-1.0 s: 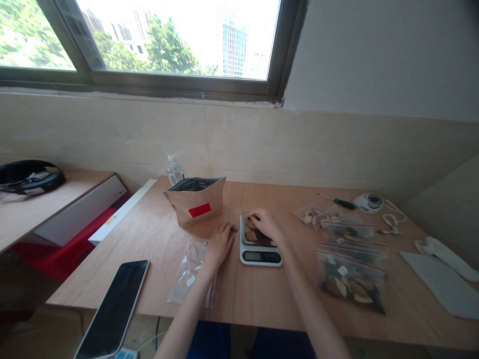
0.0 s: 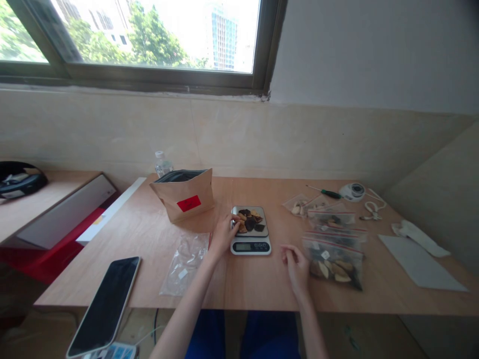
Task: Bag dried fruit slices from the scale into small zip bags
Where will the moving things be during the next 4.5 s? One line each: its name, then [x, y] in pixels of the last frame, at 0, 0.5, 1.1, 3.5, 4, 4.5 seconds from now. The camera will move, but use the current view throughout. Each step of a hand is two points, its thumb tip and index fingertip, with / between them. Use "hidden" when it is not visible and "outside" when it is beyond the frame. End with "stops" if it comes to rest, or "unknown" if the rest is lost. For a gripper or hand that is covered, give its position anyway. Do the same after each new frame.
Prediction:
brown paper pouch with red label: [185, 194] [185, 194] [189, 196] [194, 228] [184, 215] [177, 203]
left hand: [238, 223]/[240, 221] [208, 223]/[213, 219] [168, 184]/[164, 178] [183, 250]/[186, 239] [164, 208]/[164, 199] [170, 232]/[169, 222]
right hand: [286, 248]/[281, 248] [285, 248]/[280, 248] [285, 249]/[279, 249] [181, 234]/[170, 231] [238, 254]/[231, 249] [256, 236]/[251, 232]

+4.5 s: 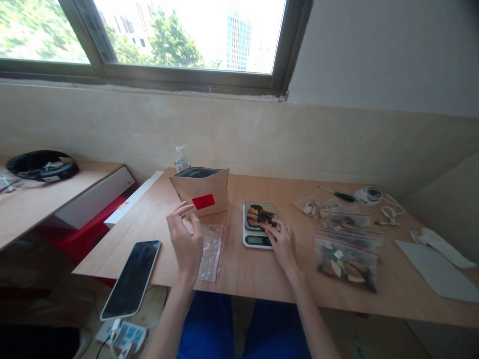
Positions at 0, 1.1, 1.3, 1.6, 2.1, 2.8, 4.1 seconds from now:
brown paper pouch with red label: [201, 190] [202, 203] [202, 187] [201, 191] [213, 185] stops
small clear zip bag: [209, 253] [209, 253] [209, 253] [209, 253] [209, 253] [209, 253] [227, 248]
left hand: [195, 216]/[194, 207] [212, 231]/[204, 214] [209, 214]/[196, 193] [208, 223]/[197, 201] unknown
right hand: [269, 230]/[263, 226] [282, 253]/[272, 248] [282, 252]/[273, 248] [279, 253]/[269, 249] [280, 253]/[270, 249] [279, 253]/[270, 248] [240, 251]/[240, 262]

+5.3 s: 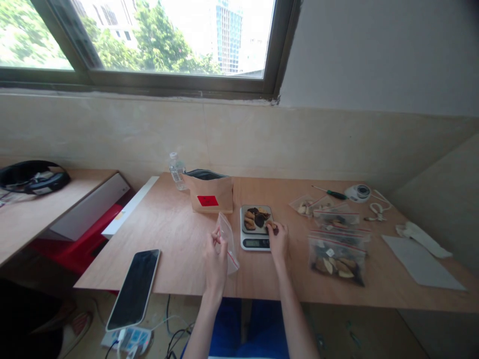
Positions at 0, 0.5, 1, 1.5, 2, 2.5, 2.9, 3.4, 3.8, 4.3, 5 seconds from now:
small clear zip bag: [227, 244] [226, 246] [226, 249] [227, 249] [230, 256] [221, 254] [220, 252] [222, 252] [223, 254] [228, 260] [223, 254]
tan dried fruit slices: [272, 226] [240, 233] hidden hidden hidden hidden hidden hidden hidden hidden hidden
dark dried fruit slices: [261, 217] [261, 217] [260, 217] [266, 220] [241, 237] hidden hidden hidden hidden hidden hidden
brown dried fruit slices: hidden hidden hidden [250, 214] [250, 214] [250, 215] [257, 217] [265, 217] [266, 217] [228, 243] hidden
left hand: [222, 239]/[223, 237] [224, 244]/[226, 246] [217, 243]/[220, 243] [220, 242]/[222, 242] [221, 247]/[225, 245] [209, 249]/[212, 242] [208, 244]/[211, 239] [209, 244]/[213, 239] [211, 243]/[216, 240] [217, 244]/[221, 243] [210, 244]/[215, 244]
right hand: [272, 223]/[270, 223] [235, 233]/[236, 229] [258, 218]/[259, 208] [263, 219]/[263, 214] [236, 231]/[236, 229] [249, 212]/[247, 206] [254, 216]/[254, 211] [262, 215]/[262, 215] [262, 212]/[263, 214] [232, 231]/[228, 224] [249, 226]/[246, 222]

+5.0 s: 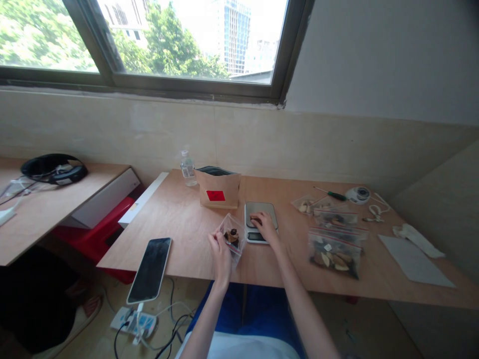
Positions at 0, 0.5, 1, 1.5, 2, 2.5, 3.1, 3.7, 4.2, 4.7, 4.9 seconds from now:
small clear zip bag: [231, 240] [234, 240] [231, 236] [245, 245] [250, 250] [251, 251] [251, 253] [249, 254] stops
left hand: [219, 232]/[222, 233] [222, 233]/[225, 234] [216, 234]/[220, 232] [230, 234]/[231, 230] [232, 235]/[234, 237] [233, 235]/[235, 238] [237, 238]/[238, 239] [237, 239]/[238, 239] [239, 242]/[241, 243] stops
right hand: [253, 219]/[250, 216] [245, 216]/[242, 210] [232, 250]/[246, 222] [260, 237]/[253, 237] [271, 239]/[269, 241] [275, 239]/[270, 240] [270, 240]/[267, 239] [262, 237]/[263, 230] [244, 241]/[243, 247] [250, 244]/[246, 249] [249, 244]/[245, 248]

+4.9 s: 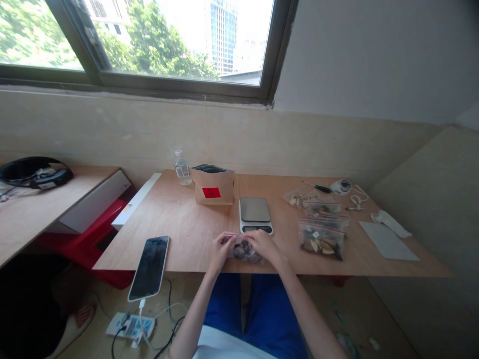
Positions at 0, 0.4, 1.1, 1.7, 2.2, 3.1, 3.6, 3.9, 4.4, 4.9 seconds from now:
small clear zip bag: [244, 249] [244, 248] [243, 245] [244, 245] [282, 227] [300, 212] stops
left hand: [235, 237]/[237, 237] [234, 236]/[235, 236] [237, 235]/[238, 236] [226, 231]/[230, 239] [229, 232]/[234, 237] [228, 234]/[233, 240] [229, 231]/[233, 237] [228, 221]/[231, 227] [207, 205]/[192, 197] [207, 204]/[205, 204]
right hand: [245, 236]/[241, 240] [252, 237]/[247, 240] [244, 233]/[245, 238] [257, 237]/[251, 240] [297, 219]/[292, 222] [284, 242]/[278, 240] [282, 239]/[278, 239] [282, 236]/[279, 238] [282, 237]/[279, 238] [297, 238]/[295, 228]

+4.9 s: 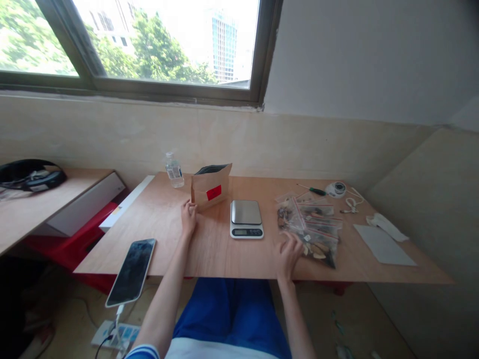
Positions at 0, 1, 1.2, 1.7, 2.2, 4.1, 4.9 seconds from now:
small clear zip bag: [290, 214] [232, 245] [220, 236] [216, 232] [216, 233] [212, 220] [217, 222]
left hand: [197, 206]/[195, 207] [225, 221]/[232, 232] [221, 226]/[223, 234] [219, 227]/[223, 234] [218, 229]/[222, 235] [203, 225]/[209, 216] [209, 222]/[215, 216]
right hand: [286, 241]/[285, 231] [236, 227]/[231, 225] [225, 234]/[219, 220] [221, 229]/[220, 228] [219, 231]/[218, 231] [208, 225]/[203, 220] [218, 211]/[215, 206]

